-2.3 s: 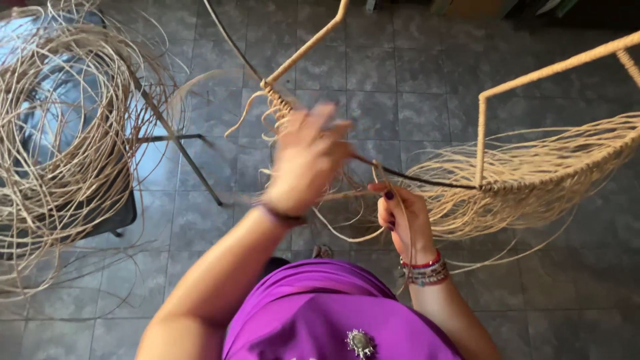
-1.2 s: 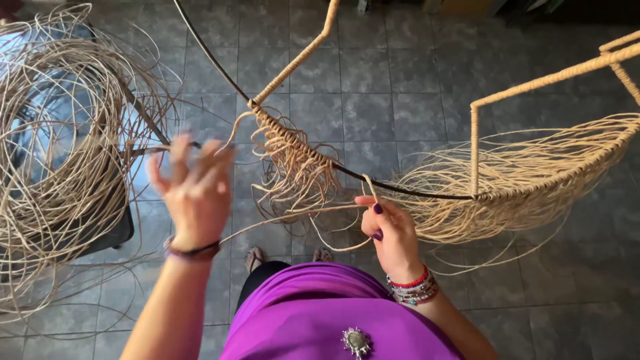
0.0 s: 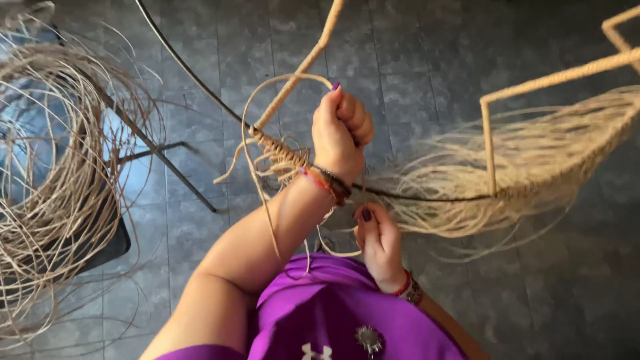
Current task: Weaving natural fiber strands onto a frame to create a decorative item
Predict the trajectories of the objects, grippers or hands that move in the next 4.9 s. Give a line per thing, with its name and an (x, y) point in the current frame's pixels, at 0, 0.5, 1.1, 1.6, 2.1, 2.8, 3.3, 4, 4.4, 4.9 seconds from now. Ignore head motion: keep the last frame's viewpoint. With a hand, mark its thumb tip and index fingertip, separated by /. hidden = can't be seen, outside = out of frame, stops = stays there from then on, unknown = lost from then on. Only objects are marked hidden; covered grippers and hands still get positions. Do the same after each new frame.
tan fiber strand: (358, 188) (363, 183) (348, 187) (326, 198) (294, 207) hidden hidden hidden hidden hidden
left hand: (337, 86)/(337, 122) (347, 71)/(348, 109) (316, 209)/(316, 236) (309, 225)/(301, 247) (293, 211)/(323, 209) (48, 254)/(47, 239) outside outside outside outside
right hand: (372, 213)/(356, 221) (365, 217)/(353, 222) (337, 236)/(338, 224) (335, 188)/(347, 193) (345, 177)/(356, 176) (88, 255)/(60, 246) (37, 179)/(9, 164) outside outside outside

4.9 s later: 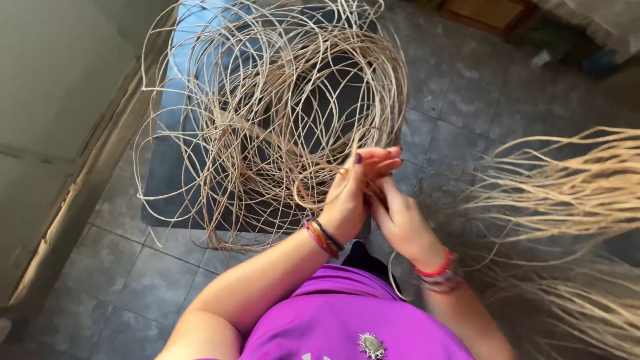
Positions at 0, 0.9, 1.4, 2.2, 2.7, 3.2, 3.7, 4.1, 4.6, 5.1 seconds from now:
tan fiber strand: (345, 175) (407, 211) (435, 250) (504, 308) (551, 357) outside outside outside outside outside
left hand: (357, 157)/(385, 152) (310, 137)/(335, 136) (414, 259)/(417, 275) (476, 339)/(477, 341) outside (592, 327)/(596, 349) outside outside outside outside
right hand: (368, 198)/(364, 177) (409, 196)/(395, 209) (450, 211)/(436, 219) (517, 291)/(503, 296) (591, 339)/(570, 345) outside outside outside outside outside

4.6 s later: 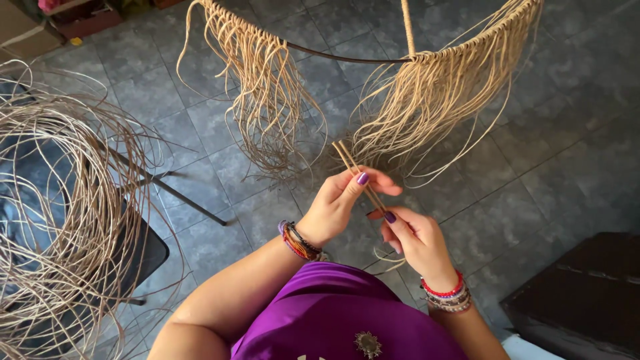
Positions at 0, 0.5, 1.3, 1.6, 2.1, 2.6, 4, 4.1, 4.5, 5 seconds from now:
tan fiber strand: (382, 210) (377, 212) (380, 203) (383, 217) (387, 196) (379, 179) (304, 137) (308, 131) (316, 109) (327, 43)
left hand: (370, 175)/(396, 181) (370, 183)/(394, 189) (244, 138)/(241, 124) (387, 236)/(391, 177) (320, 210)/(311, 163) (290, 187)/(292, 184) (257, 122)/(269, 125) (261, 116)/(273, 118) (267, 95)/(273, 93) (309, 125)/(306, 100)
right hand: (388, 211)/(373, 223) (386, 215)/(372, 224) (418, 215)/(413, 215) (383, 216)/(382, 220) (426, 202)/(414, 208) (428, 188)/(421, 185) (335, 151)/(339, 164) (340, 142)/(345, 155) (358, 125)/(353, 126) (392, 35)/(373, 32)

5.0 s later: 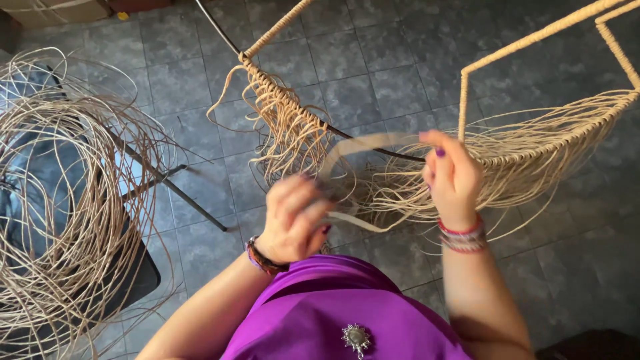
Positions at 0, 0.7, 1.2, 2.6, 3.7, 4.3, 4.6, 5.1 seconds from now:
tan fiber strand: (370, 143) (370, 169) (387, 174) (370, 162) (359, 169) (356, 167) (356, 172) (352, 175)
left hand: (330, 231)/(333, 203) (372, 203)/(369, 222) (380, 152)/(372, 148) (245, 156)/(233, 168) (297, 154)/(281, 122) (334, 160)/(345, 148) (351, 192)/(362, 163) (334, 82)/(329, 117)
right hand: (442, 148)/(423, 137) (377, 192)/(369, 187) (387, 184)/(391, 173) (378, 180)/(378, 169) (371, 191)/(356, 185) (370, 188)/(356, 177) (371, 186)/(354, 177) (362, 198)/(354, 193)

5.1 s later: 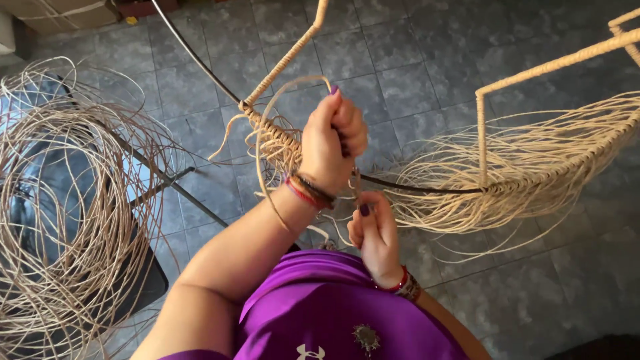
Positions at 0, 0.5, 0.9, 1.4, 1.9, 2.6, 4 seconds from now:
tan fiber strand: (357, 184) (362, 185) (363, 182) (353, 192) (330, 202) (311, 206) hidden
left hand: (337, 90)/(332, 126) (334, 78)/(333, 110) (339, 75)/(337, 108) (313, 208)/(313, 237) (297, 235)/(292, 259) (293, 211)/(320, 188) outside
right hand: (367, 207)/(358, 201) (368, 217)/(355, 219) (368, 217)/(357, 219) (344, 242)/(348, 243) (355, 190)/(364, 191) (353, 166)/(371, 175) (22, 235)/outside

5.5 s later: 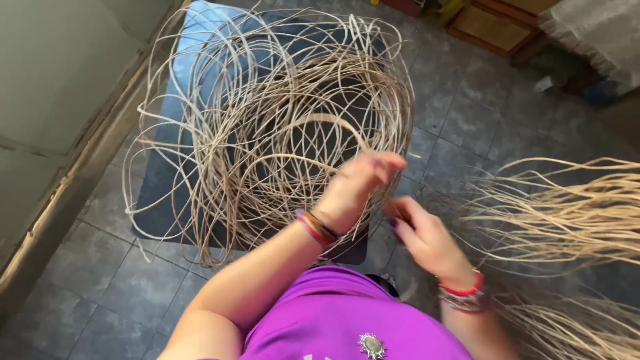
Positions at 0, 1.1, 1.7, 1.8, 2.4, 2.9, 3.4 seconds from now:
tan fiber strand: (360, 145) (473, 261) outside outside outside outside outside
left hand: (374, 160)/(385, 181) (447, 192)/(467, 207) (554, 348)/outside outside outside outside outside
right hand: (396, 222)/(385, 210) (486, 289)/(470, 297) outside outside outside outside outside

